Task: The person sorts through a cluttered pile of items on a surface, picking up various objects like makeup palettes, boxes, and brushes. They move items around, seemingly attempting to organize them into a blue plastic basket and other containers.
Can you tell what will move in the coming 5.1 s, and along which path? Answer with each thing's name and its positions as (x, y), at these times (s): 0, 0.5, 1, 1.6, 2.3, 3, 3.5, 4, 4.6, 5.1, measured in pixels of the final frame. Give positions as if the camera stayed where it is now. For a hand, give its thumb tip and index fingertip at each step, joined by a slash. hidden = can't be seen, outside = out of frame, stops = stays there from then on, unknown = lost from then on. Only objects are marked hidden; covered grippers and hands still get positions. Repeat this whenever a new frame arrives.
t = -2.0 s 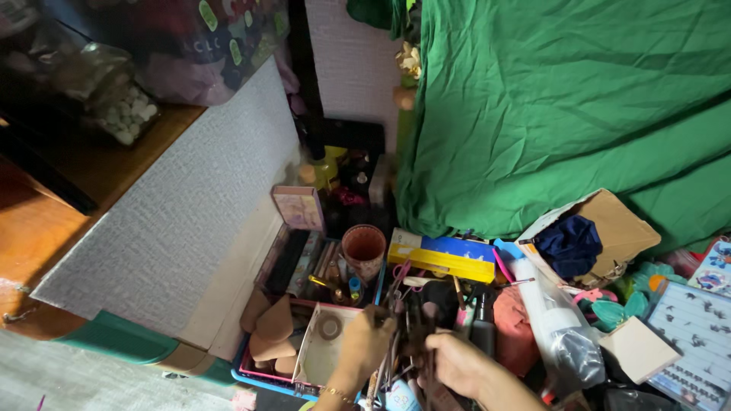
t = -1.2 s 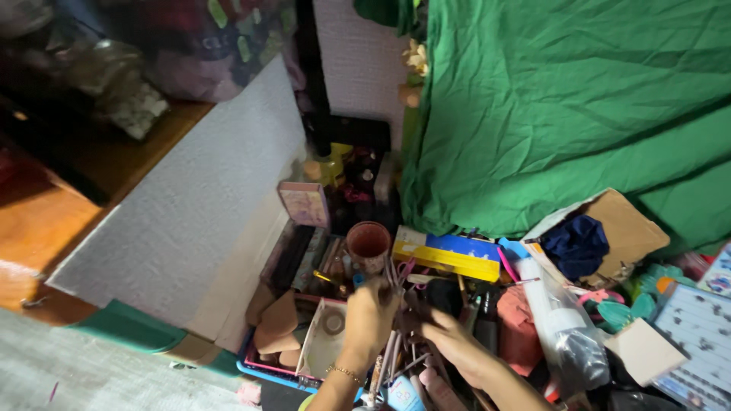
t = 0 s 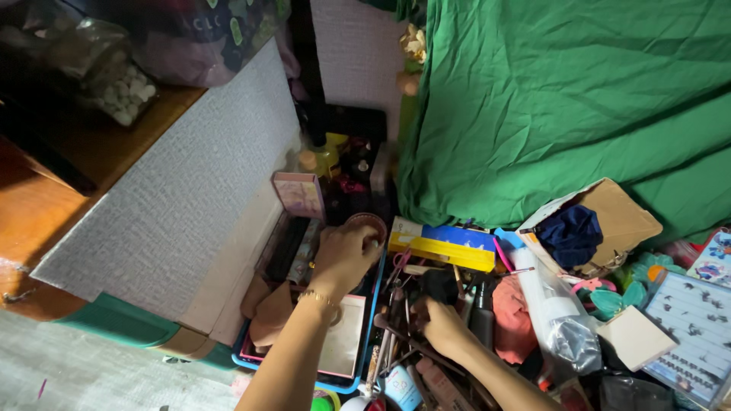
makeup brush with fluffy pink tip: hidden hidden hidden (377, 271) (370, 235) hidden hidden hidden hidden hidden
thin pale pink makeup brush: hidden hidden hidden (411, 310) (420, 286) (392, 207) (379, 214) (375, 217) hidden hidden
left hand: (377, 244)/(374, 235) (392, 301)/(390, 303) (396, 299)/(389, 304) (375, 257)/(365, 236) (376, 245)/(365, 233) (372, 237)/(380, 235) (354, 213)/(360, 209) (341, 247)/(335, 233) (384, 314)/(379, 308) (395, 294)/(383, 303)
right hand: (424, 320)/(417, 311) (420, 307)/(419, 306) (416, 306)/(418, 307) (412, 315)/(413, 320) (421, 305)/(423, 303) (384, 228)/(384, 227) (403, 228)/(393, 226) (412, 195)/(396, 199) (369, 239)/(361, 227) (386, 249)/(385, 217)

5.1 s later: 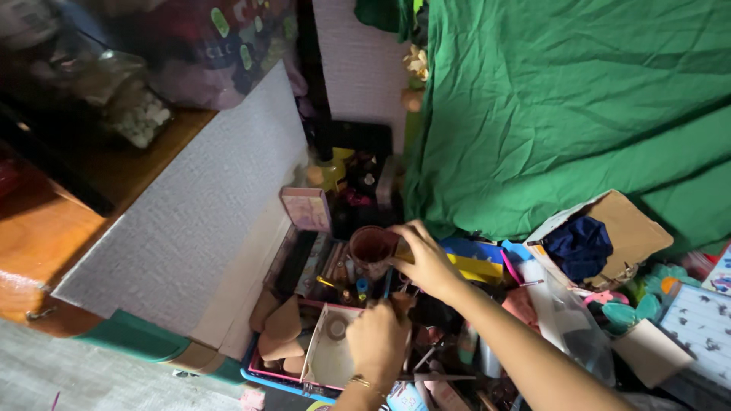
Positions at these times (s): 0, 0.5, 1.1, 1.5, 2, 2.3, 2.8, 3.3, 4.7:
makeup brush with orange-brown bristles: (401, 304) (349, 228) (375, 248) hidden hidden hidden hidden hidden hidden
thin pink-handled eye brush: hidden hidden hidden hidden hidden (418, 277) (372, 240) hidden hidden
left hand: (402, 307)/(390, 316) (360, 240)/(344, 234) (381, 259)/(372, 253) (367, 262)/(367, 244) (361, 286)/(364, 270) (370, 291)/(370, 276) (354, 235)/(354, 239) (365, 257)/(361, 252) (402, 315)/(391, 308)
right hand: (392, 262)/(391, 230) (405, 260)/(407, 235) (415, 263)/(410, 244) (431, 281)/(424, 271) (430, 278)/(419, 271) (445, 267)/(440, 264) (413, 259)/(399, 247) (399, 262)/(395, 236) (402, 267)/(404, 270)

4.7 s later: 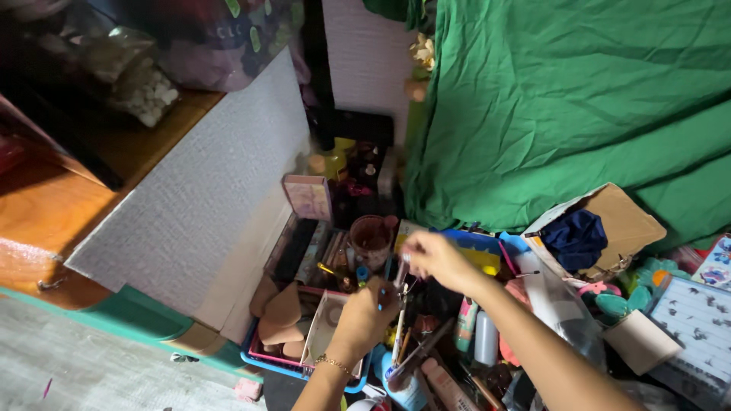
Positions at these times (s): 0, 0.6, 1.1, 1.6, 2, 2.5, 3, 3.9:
short pink makeup brush: (403, 269) (380, 224) (382, 232) (375, 235) (375, 235) (375, 235) (375, 235) hidden
cream cosmetic pencil: (397, 337) hidden hidden (391, 292) (329, 247) (340, 250) hidden hidden
left hand: (399, 300)/(388, 293) (388, 321)/(389, 317) (398, 321)/(399, 322) (383, 317)/(383, 312) (341, 268)/(336, 261) (346, 263)/(340, 259) (352, 262)/(346, 262) (349, 238)/(342, 230)
right hand: (400, 253)/(402, 256) (381, 216)/(379, 212) (387, 241)/(382, 206) (411, 273)/(404, 255) (389, 241)/(380, 232) (379, 282)/(375, 266) (376, 277)/(368, 265) (410, 265)/(398, 249)

